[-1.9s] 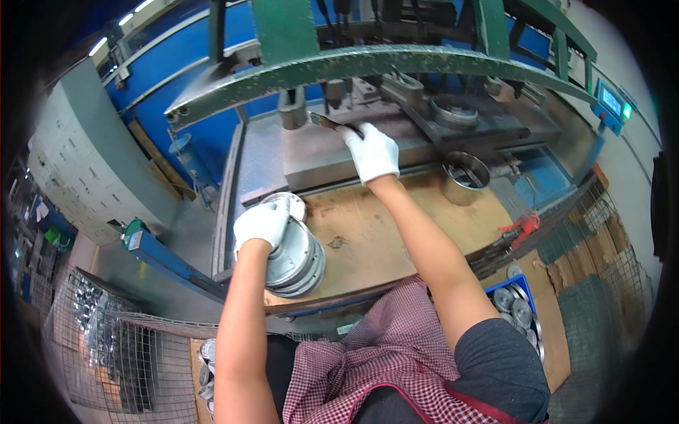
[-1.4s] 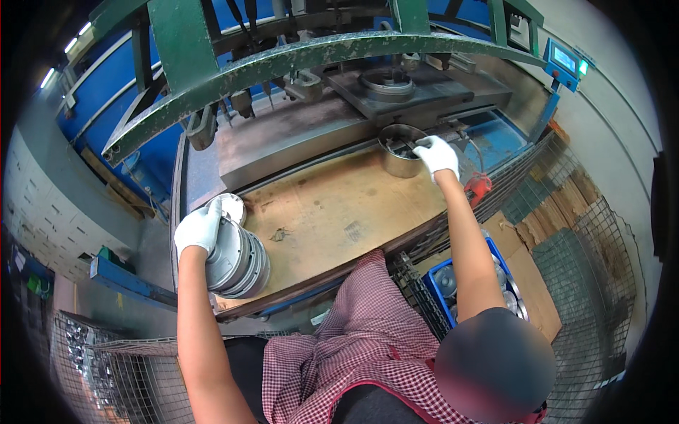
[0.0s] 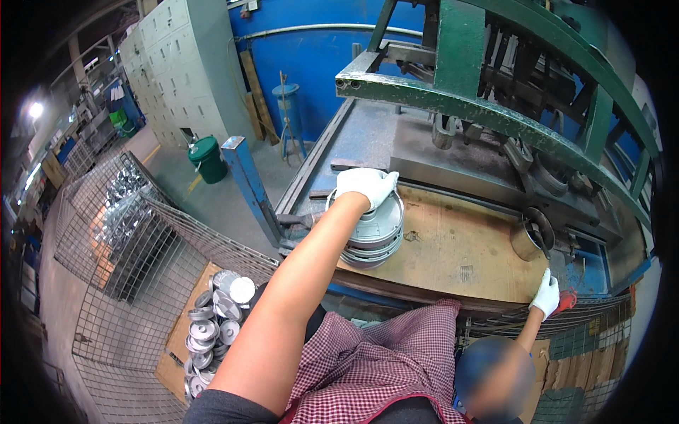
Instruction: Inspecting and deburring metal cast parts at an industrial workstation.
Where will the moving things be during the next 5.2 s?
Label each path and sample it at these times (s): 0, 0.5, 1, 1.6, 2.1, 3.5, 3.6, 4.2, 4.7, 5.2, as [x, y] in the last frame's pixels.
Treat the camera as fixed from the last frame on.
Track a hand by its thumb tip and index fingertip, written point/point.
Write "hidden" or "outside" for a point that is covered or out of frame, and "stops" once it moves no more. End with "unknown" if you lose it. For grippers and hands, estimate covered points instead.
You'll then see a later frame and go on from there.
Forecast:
red air blow gun: [567, 301] [567, 301] [567, 301] [567, 301] [567, 301] [548, 175] [537, 170] [569, 221] [568, 300] [567, 299]
left hand: [395, 175]/[383, 184] [395, 176]/[382, 185] [394, 176]/[377, 179] [387, 174]/[371, 179] [387, 173]/[369, 180] [386, 179]/[369, 187] [386, 179]/[370, 187] [386, 178]/[371, 184] [388, 177]/[376, 184] [393, 178]/[377, 189]
right hand: [548, 270]/[549, 278] [549, 270]/[549, 277] [547, 271]/[549, 280] [544, 272]/[542, 282] [546, 273]/[548, 274] [537, 185]/[546, 191] [527, 178]/[536, 183] [557, 227]/[560, 232] [562, 301]/[573, 305] [457, 159]/[465, 156]

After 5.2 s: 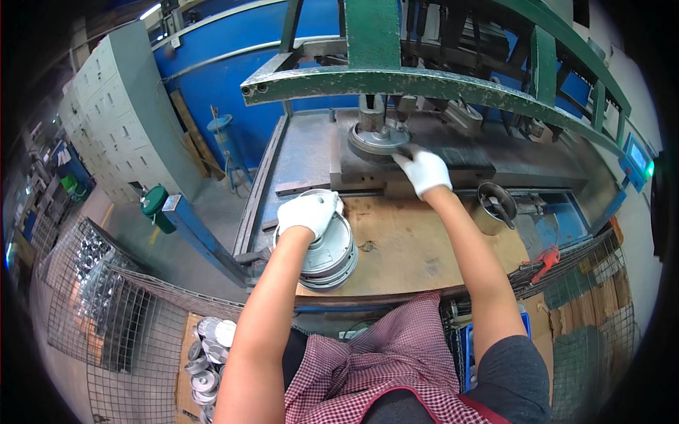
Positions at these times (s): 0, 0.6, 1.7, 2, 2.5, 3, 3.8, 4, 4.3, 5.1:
red air blow gun: [548, 259] [548, 259] [548, 259] [548, 259] [548, 259] [558, 251] [418, 256] [459, 273] [547, 238] [544, 260]
round cast metal cover: [379, 138] [399, 224] [398, 258] [398, 258] [398, 258] [398, 256] [396, 250] [396, 251] [401, 262] [453, 329]
round cast metal cover: [317, 240] [316, 237] [387, 137] [384, 138] stops
left hand: [335, 195]/[322, 208] [336, 195]/[327, 202] [390, 160]/[384, 154] [379, 148]/[374, 145] [385, 150]/[379, 146] [404, 285]/[398, 261] [395, 283]/[375, 269] [396, 284]/[376, 269] [398, 299]/[383, 279] [434, 366]/[436, 331]
right hand: [397, 158]/[405, 152] [401, 255]/[411, 248] [514, 240]/[516, 249] [514, 243]/[514, 252] [514, 243]/[515, 251] [548, 246]/[556, 252] [412, 269]/[425, 259] [453, 286]/[467, 274] [533, 242]/[539, 236] [483, 343]/[476, 327]

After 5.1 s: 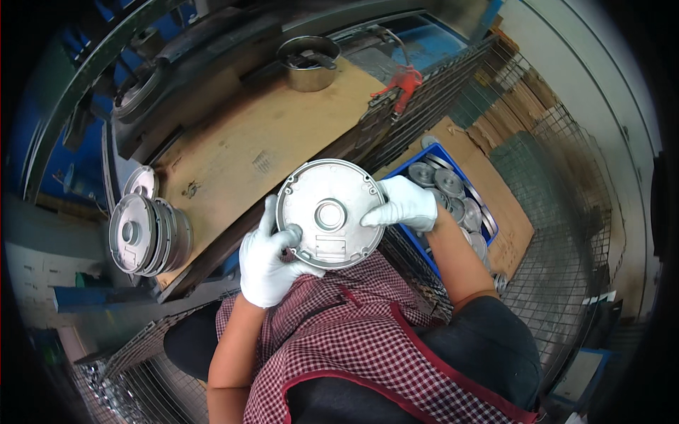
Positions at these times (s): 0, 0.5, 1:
round cast metal cover: [330, 214] [408, 199] hidden
left hand: [323, 274]/[294, 237] [237, 214]/[221, 194] [245, 214]/[225, 200]
right hand: [357, 223]/[346, 203] [416, 192]/[414, 200] [355, 198]/[359, 201]

